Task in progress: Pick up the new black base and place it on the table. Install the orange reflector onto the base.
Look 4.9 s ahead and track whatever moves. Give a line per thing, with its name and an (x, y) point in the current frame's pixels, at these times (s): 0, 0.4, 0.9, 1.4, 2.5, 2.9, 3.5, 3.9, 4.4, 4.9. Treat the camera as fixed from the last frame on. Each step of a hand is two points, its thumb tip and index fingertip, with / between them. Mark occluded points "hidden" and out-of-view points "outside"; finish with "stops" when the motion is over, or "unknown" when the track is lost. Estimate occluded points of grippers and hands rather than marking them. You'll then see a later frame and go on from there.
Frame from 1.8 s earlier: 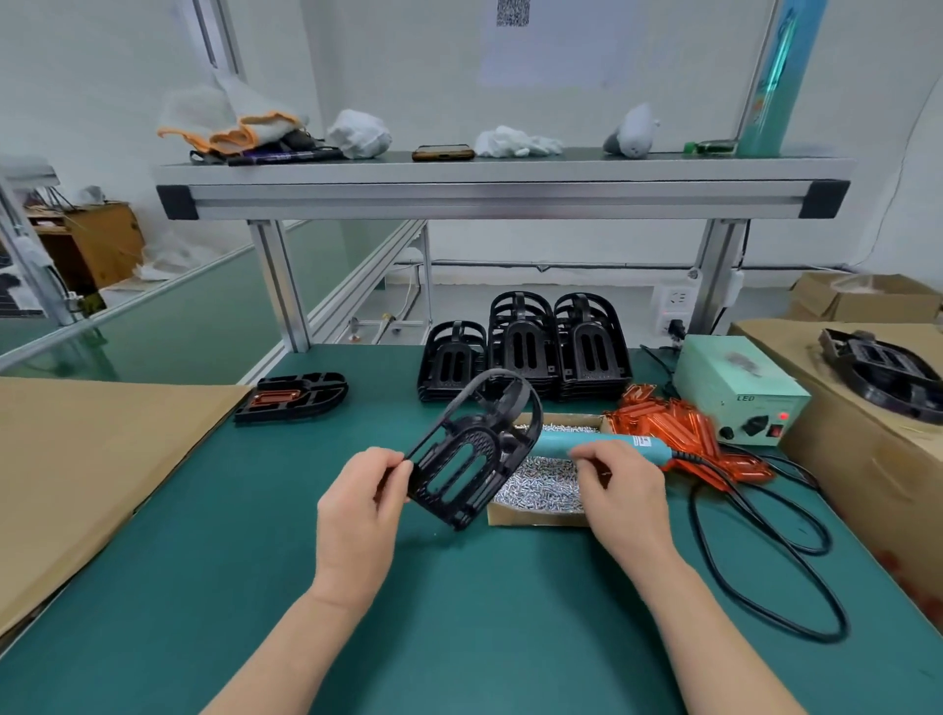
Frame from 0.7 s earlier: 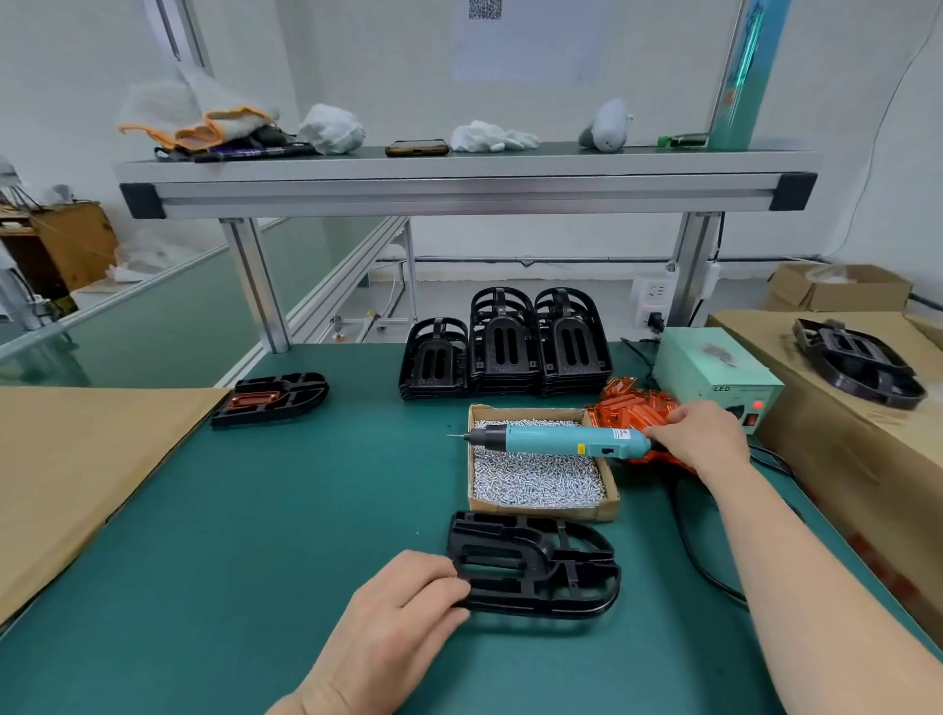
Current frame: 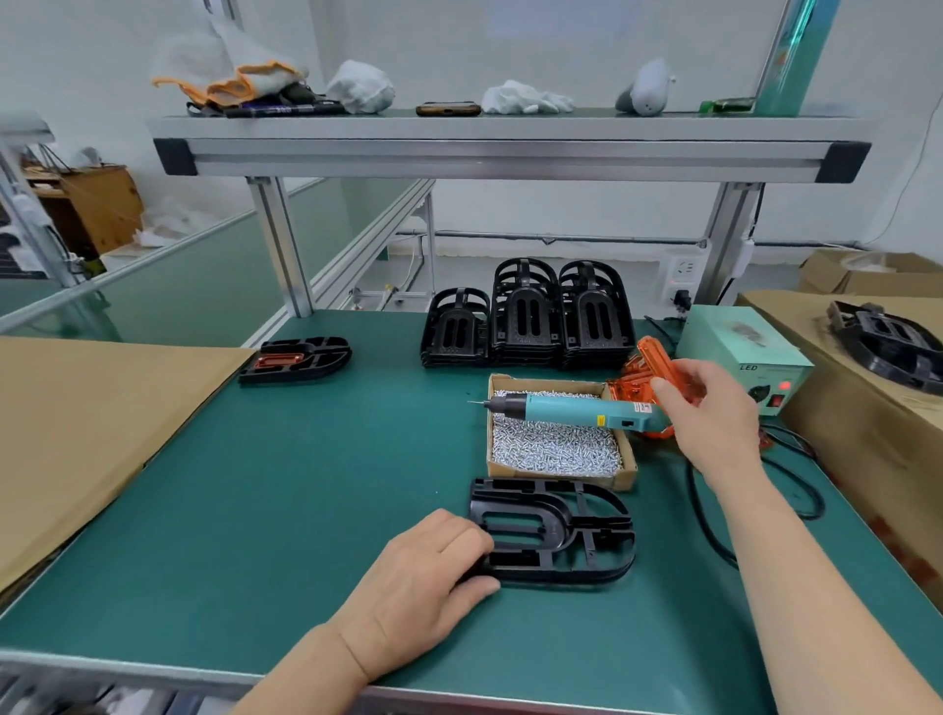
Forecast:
orange reflector: (663, 364) (656, 377) (576, 427) (525, 482) (498, 445) (519, 458) (502, 512) (505, 527) (498, 528) (508, 532)
left hand: (496, 572)/(486, 554) (495, 578)/(485, 557) (491, 488)/(491, 456) (514, 500)/(518, 444) (502, 472)/(478, 442) (540, 493)/(518, 454) (497, 526)/(493, 494) (480, 526)/(499, 498) (473, 522)/(489, 502) (480, 526)/(495, 506)
right hand: (657, 377)/(669, 363) (653, 387)/(666, 370) (593, 419)/(578, 433) (540, 459)/(530, 481) (542, 454)/(546, 447) (529, 458)/(505, 434) (513, 503)/(511, 506) (514, 522)/(526, 521) (504, 523)/(515, 527) (515, 518)/(530, 524)

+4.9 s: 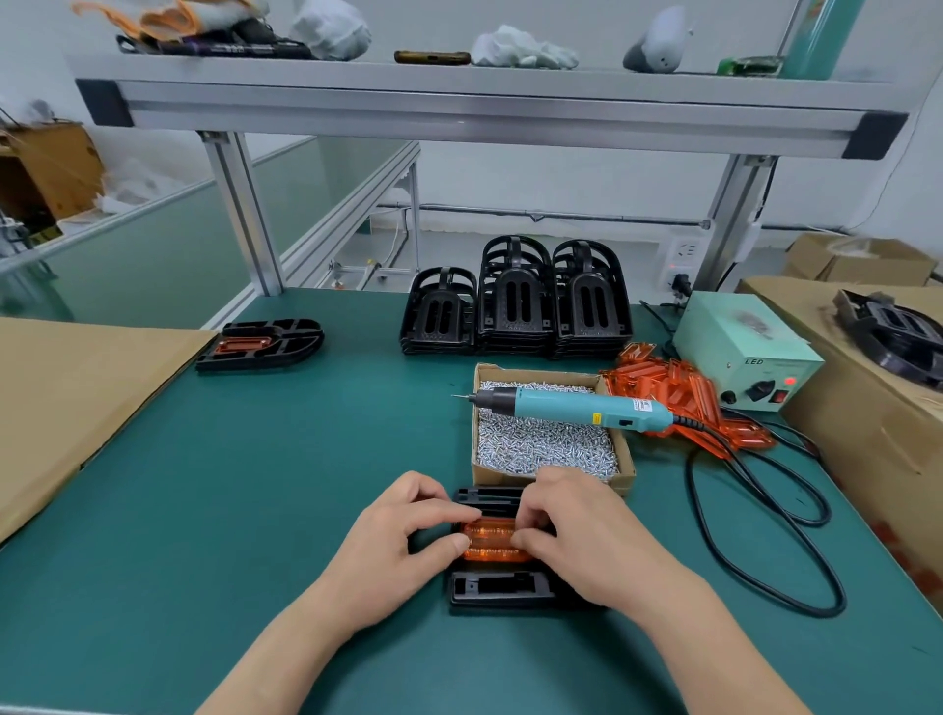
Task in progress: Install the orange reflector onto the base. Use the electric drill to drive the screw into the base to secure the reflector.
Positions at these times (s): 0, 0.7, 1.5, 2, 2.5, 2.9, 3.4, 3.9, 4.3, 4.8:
teal electric screwdriver: (572, 408) (572, 408) (569, 400) (597, 386) (610, 407) (615, 407) (630, 407) (647, 390) (657, 390) (664, 391)
small silver screw: hidden hidden hidden hidden hidden hidden hidden (508, 466) (506, 479) (513, 494)
left hand: (464, 534)/(482, 512) (473, 543)/(491, 519) (475, 543)/(495, 515) (460, 492)/(474, 477) (518, 442)/(528, 423) (518, 439)/(517, 444) (504, 438)/(512, 421) (510, 494)/(509, 474) (512, 496)/(505, 478) (501, 503)/(518, 469)
right hand: (503, 525)/(520, 533) (501, 510)/(519, 523) (566, 371)/(560, 393) (597, 349)/(585, 371) (627, 351)/(604, 376) (621, 356)/(609, 369) (628, 356)/(627, 368) (648, 330)/(636, 353) (648, 329)/(641, 351) (645, 339)/(642, 354)

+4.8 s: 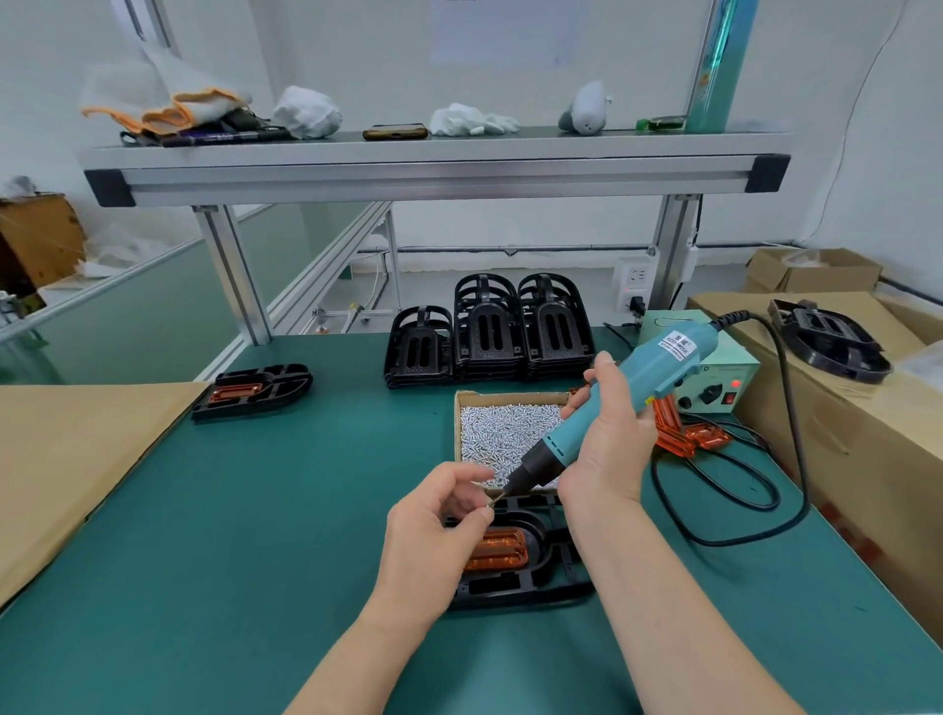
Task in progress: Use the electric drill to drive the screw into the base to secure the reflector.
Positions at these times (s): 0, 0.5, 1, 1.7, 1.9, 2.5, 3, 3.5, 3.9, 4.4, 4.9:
teal electric screwdriver: (614, 400) (625, 399) (603, 406) (576, 403) (570, 405) (571, 409) (645, 390) (627, 415) (622, 420) (619, 410) (615, 408)
small silver screw: (492, 503) (518, 525) (523, 539) hidden hidden hidden hidden hidden hidden hidden hidden
left hand: (483, 513)/(494, 479) (481, 549)/(492, 529) (501, 561)/(508, 549) (498, 561)/(504, 548) (498, 561)/(504, 548) (500, 560)/(506, 547) (492, 487)/(495, 493) (497, 455)/(503, 463) (498, 450)/(507, 450) (488, 494)/(489, 488) (489, 520)/(484, 507)
right hand: (593, 356)/(594, 370) (591, 362)/(601, 376) (561, 381)/(571, 400) (533, 381)/(543, 402) (525, 384)/(536, 402) (524, 396)/(531, 412) (613, 351)/(620, 372) (601, 370)/(608, 386) (597, 378)/(603, 392) (603, 361)/(603, 382) (598, 357)/(600, 373)

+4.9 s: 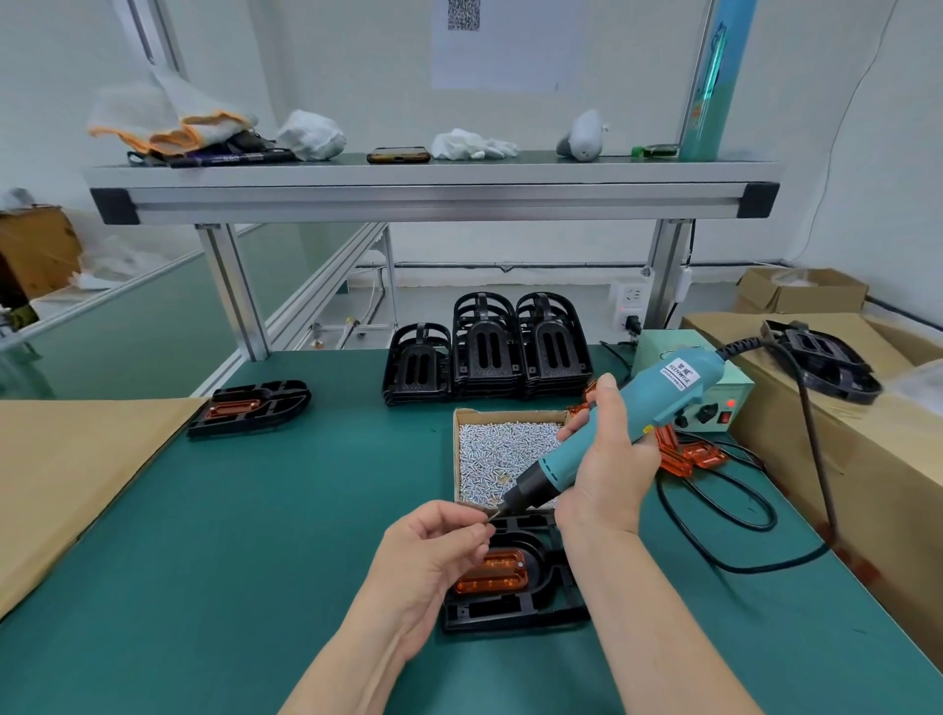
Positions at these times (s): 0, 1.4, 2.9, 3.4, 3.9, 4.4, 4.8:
teal electric screwdriver: (614, 427) (584, 438) (505, 421) (495, 425) (510, 432) (562, 423) (546, 447)
left hand: (490, 541)/(484, 527) (471, 559)/(486, 503) (487, 610)/(453, 511) (487, 607)/(458, 514) (490, 611)/(455, 514) (488, 612)/(451, 510) (488, 610)/(450, 509)
right hand: (598, 377)/(599, 393) (563, 392)/(566, 413) (466, 404)/(477, 433) (454, 416)/(470, 445) (469, 415)/(475, 436) (569, 390)/(560, 406) (535, 428)/(545, 435)

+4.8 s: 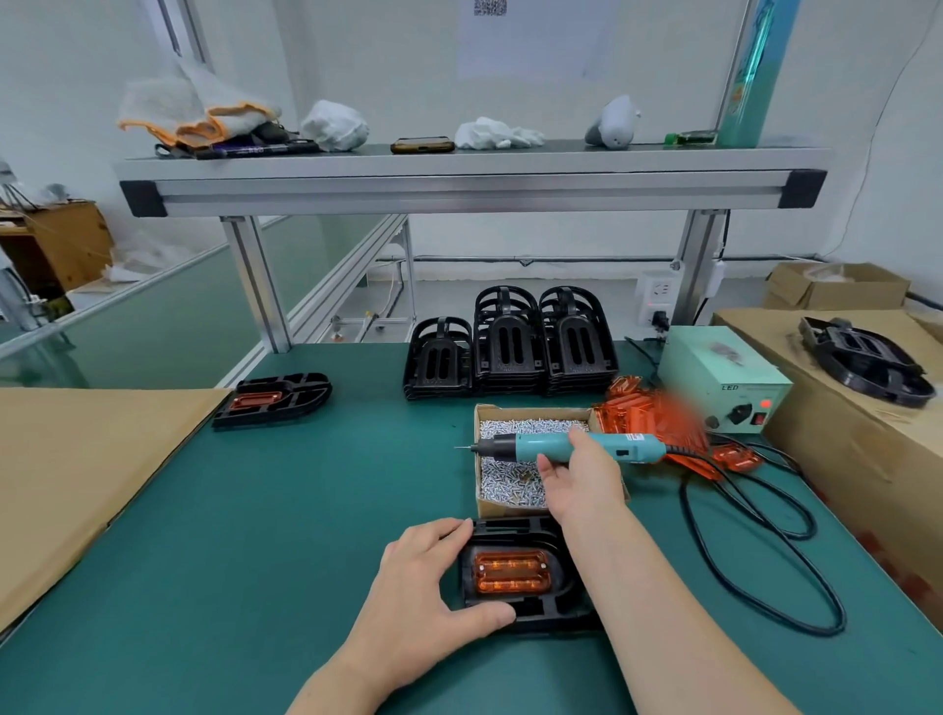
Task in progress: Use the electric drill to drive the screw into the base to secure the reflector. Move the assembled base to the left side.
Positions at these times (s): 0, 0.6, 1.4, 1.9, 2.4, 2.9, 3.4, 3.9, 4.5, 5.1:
black plastic base: (539, 575) (539, 575) (497, 515) (480, 490) (416, 463) (292, 414) (277, 396) (280, 378) (276, 369) (275, 371)
orange reflector: (511, 572) (511, 572) (464, 518) (452, 491) (391, 456) (271, 416) (256, 399) (261, 381) (256, 373) (255, 374)
left hand: (511, 613)/(471, 507) (521, 650)/(509, 564) (460, 551)/(441, 530) (426, 520)/(384, 491) (394, 471)/(403, 485) (294, 420)/(294, 425) (263, 408)/(264, 413) (263, 387)/(254, 398) (272, 394)/(273, 401) (416, 370)/(393, 362)
right hand: (559, 427)/(569, 434) (576, 451)/(583, 448) (589, 502)/(552, 456) (549, 470)/(543, 448) (491, 453)/(483, 418) (514, 461)/(507, 418) (499, 462)/(493, 425) (492, 466)/(484, 431) (493, 462)/(486, 430) (500, 460)/(493, 429)

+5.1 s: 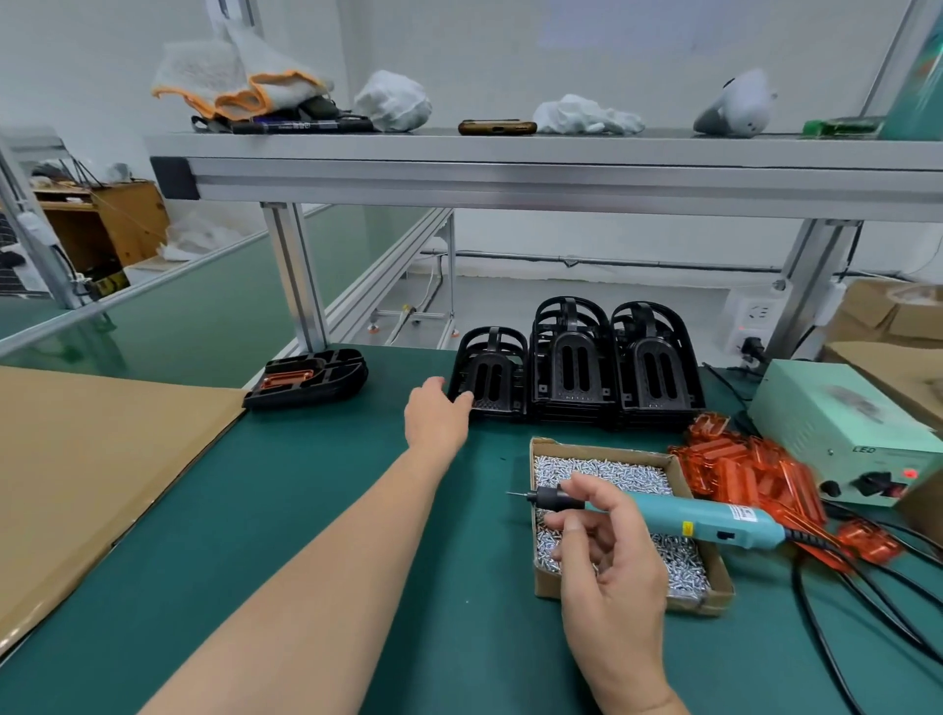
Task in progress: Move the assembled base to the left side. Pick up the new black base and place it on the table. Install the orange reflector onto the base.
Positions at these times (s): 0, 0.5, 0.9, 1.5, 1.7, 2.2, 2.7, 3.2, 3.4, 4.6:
black plastic base: (489, 370) (486, 371) (475, 369) (477, 436) (503, 485) (583, 636) (597, 685) stops
orange reflector: hidden hidden hidden hidden hidden hidden hidden hidden (796, 509) (753, 500)
left hand: (463, 388)/(436, 376) (445, 403)/(452, 403) (435, 426)/(430, 410) (416, 507)/(412, 496) (420, 542)/(423, 537) (435, 679)/(463, 661) (529, 662)/(517, 593) (533, 663)/(519, 592) (506, 632)/(518, 592) (513, 640)/(514, 594)
right hand: (569, 522)/(564, 485) (572, 522)/(567, 484) (574, 523)/(570, 485) (591, 520)/(594, 487) (615, 494)/(614, 470) (658, 576)/(647, 561) (667, 641)/(661, 621) (807, 501)/(791, 488) (800, 505)/(790, 500) (732, 462)/(736, 454)

